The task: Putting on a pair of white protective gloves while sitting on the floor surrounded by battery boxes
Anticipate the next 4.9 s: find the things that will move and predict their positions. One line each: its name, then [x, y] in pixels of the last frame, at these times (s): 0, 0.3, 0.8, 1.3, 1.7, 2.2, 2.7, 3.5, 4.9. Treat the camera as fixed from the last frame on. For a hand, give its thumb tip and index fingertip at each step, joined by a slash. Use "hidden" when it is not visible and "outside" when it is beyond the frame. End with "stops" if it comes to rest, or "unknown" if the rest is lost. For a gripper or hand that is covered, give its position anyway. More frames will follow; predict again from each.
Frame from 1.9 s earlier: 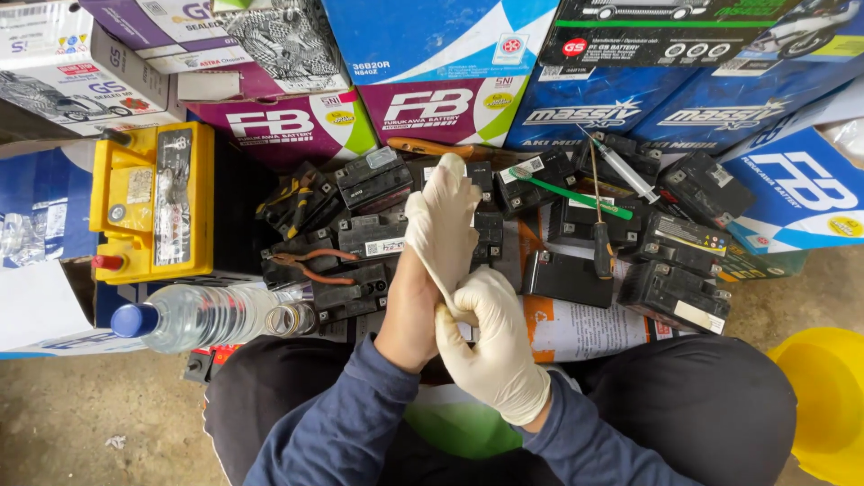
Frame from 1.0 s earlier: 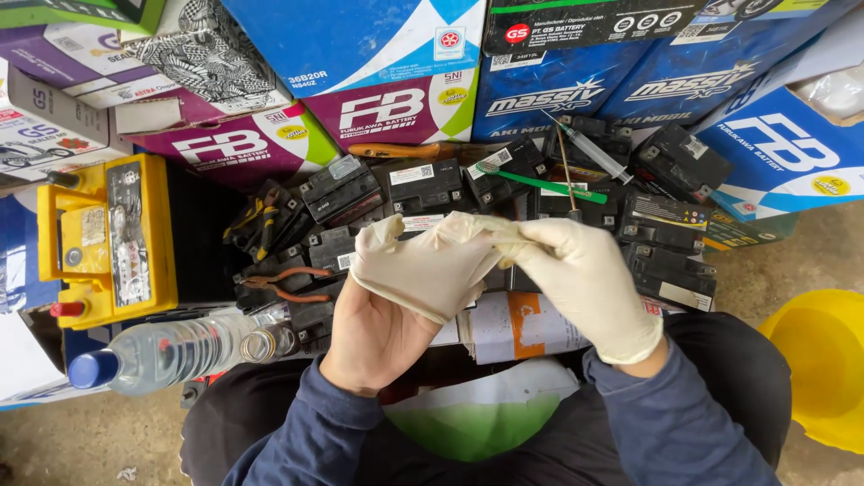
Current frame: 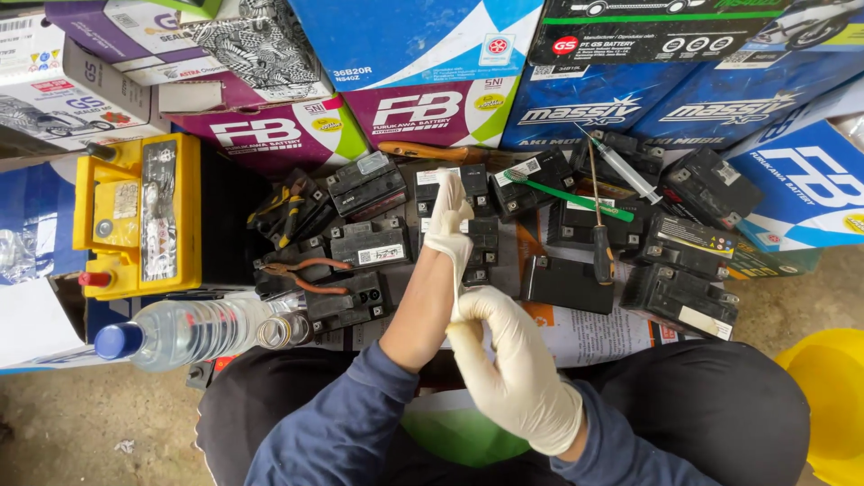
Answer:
left hand: [458, 233]/[448, 174] [459, 226]/[464, 192] [449, 237]/[448, 199] [485, 258]/[452, 199] [476, 252]/[445, 196] [468, 260]/[440, 204] [477, 265]/[461, 218] [500, 261]/[407, 178] [338, 218]/[452, 177]
right hand: [460, 322]/[456, 323] [474, 298]/[485, 301] [480, 269]/[476, 252] [544, 267]/[526, 260] [511, 275]/[498, 270] [487, 276]/[484, 250] [511, 255]/[522, 251] [492, 271]/[472, 279] [442, 308]/[431, 289]

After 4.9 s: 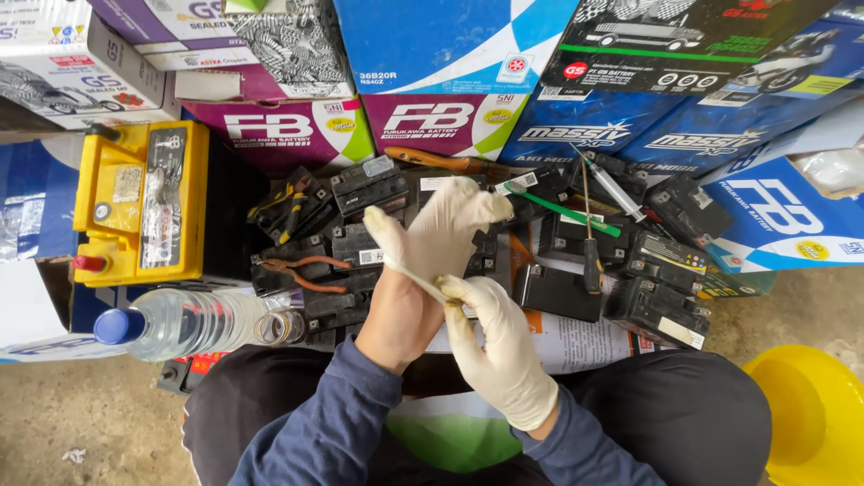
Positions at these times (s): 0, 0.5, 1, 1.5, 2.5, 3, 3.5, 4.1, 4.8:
left hand: [372, 211]/[478, 181] [414, 237]/[536, 242] [441, 209]/[564, 211] [448, 206]/[566, 207] [390, 187]/[502, 160] [387, 185]/[487, 152] [340, 198]/[427, 175] [405, 207]/[377, 149] [470, 232]/[418, 149]
right hand: [457, 305]/[447, 287] [528, 253]/[513, 245] [554, 227]/[538, 191] [551, 228]/[542, 216] [514, 277]/[514, 259] [537, 245]/[540, 231] [445, 302]/[437, 295] [432, 294]/[435, 254] [464, 283]/[463, 303]

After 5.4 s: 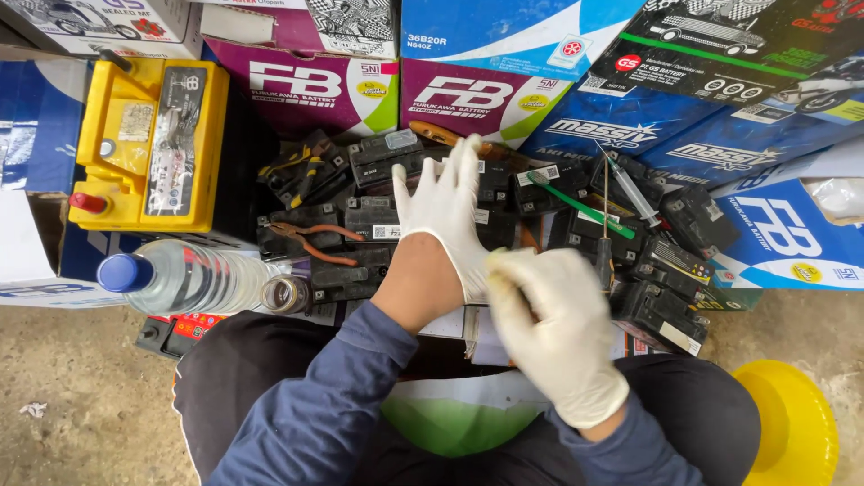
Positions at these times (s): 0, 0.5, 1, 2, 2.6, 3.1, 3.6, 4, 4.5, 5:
left hand: [528, 254]/[469, 136] [549, 291]/[530, 169] [539, 273]/[556, 232] [539, 261]/[533, 250] [547, 279]/[547, 183] [557, 317]/[580, 233] [606, 313]/[615, 212] [546, 229]/[604, 190] [454, 166]/[557, 133] [391, 146]/[471, 104]
right hand: [496, 276]/[491, 264] [524, 251]/[524, 265] [492, 271]/[500, 278] [471, 257]/[489, 229] [443, 278]/[452, 285] [560, 206]/[547, 197] [645, 199]/[612, 177] [607, 208]/[592, 199] [593, 225]/[601, 184] [454, 292]/[469, 254]

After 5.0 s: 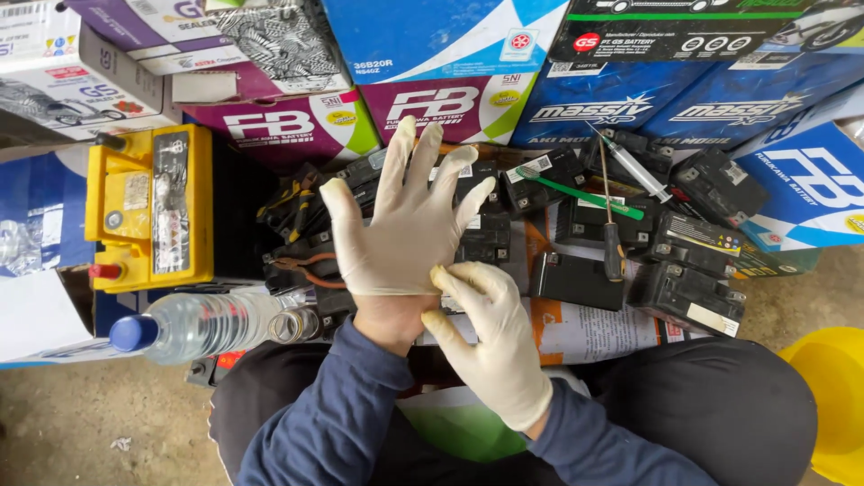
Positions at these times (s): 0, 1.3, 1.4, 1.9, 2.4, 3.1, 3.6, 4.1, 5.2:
left hand: [332, 184]/[409, 126] [330, 174]/[397, 197] [330, 176]/[421, 159] [487, 209]/[419, 139] [492, 230]/[426, 155] [521, 255]/[428, 152] [554, 318]/[529, 201] [425, 212]/[470, 145] [217, 201]/[320, 99]
right hand: [431, 311]/[438, 272] [394, 358]/[415, 383] [391, 350]/[411, 372] [396, 297]/[400, 274] [394, 313]/[402, 305] [456, 322]/[447, 320] [544, 199]/[539, 185] [517, 271]/[519, 244] [418, 318]/[395, 321]

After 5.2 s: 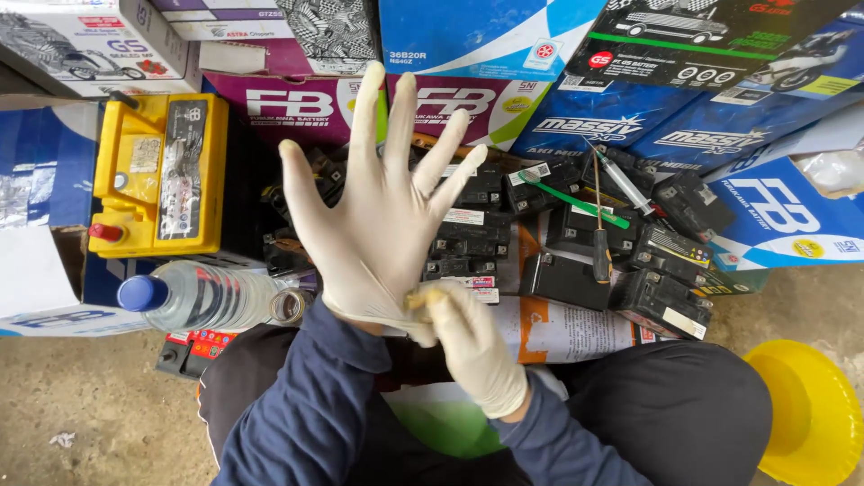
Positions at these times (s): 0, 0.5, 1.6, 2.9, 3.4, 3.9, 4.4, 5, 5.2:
left hand: [291, 151]/[380, 73] [326, 154]/[438, 92] [307, 141]/[451, 100] [268, 151]/[368, 100] [394, 139]/[419, 176] [478, 170]/[453, 156] [513, 227]/[474, 148] [509, 216]/[476, 163] [484, 190]/[479, 184]
right hand: [445, 293]/[415, 299] [509, 209]/[500, 185] [532, 209]/[511, 194] [363, 404]/[376, 417] [443, 319]/[458, 324] [445, 285]/[442, 265] [448, 305]/[421, 266] [363, 373]/[332, 396] [405, 357]/[388, 339]

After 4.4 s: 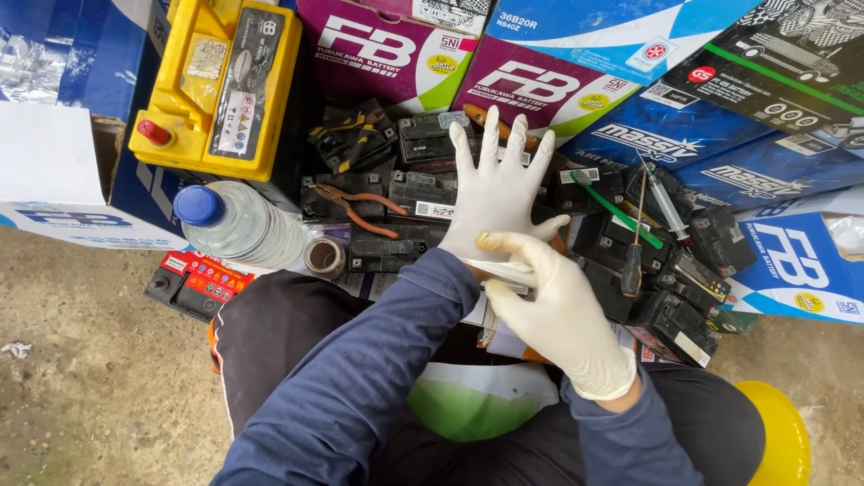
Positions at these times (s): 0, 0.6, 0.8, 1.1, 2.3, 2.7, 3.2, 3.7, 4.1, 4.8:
left hand: [568, 223]/[553, 134] [582, 209]/[561, 149] [593, 174]/[584, 168] [544, 126]/[619, 112] [406, 91]/[483, 53] [413, 86]/[475, 47] [481, 104]/[591, 90] [495, 114]/[602, 108] [533, 132]/[629, 119] [502, 129]/[598, 118]
right hand: [503, 286]/[482, 241] [422, 335]/[391, 353] [462, 328]/[452, 306] [634, 233]/[682, 190] [444, 288]/[461, 268] [434, 365]/[424, 369] [627, 199]/[628, 167] [625, 190]/[612, 175] [608, 172]/[610, 147] [561, 190]/[560, 188]

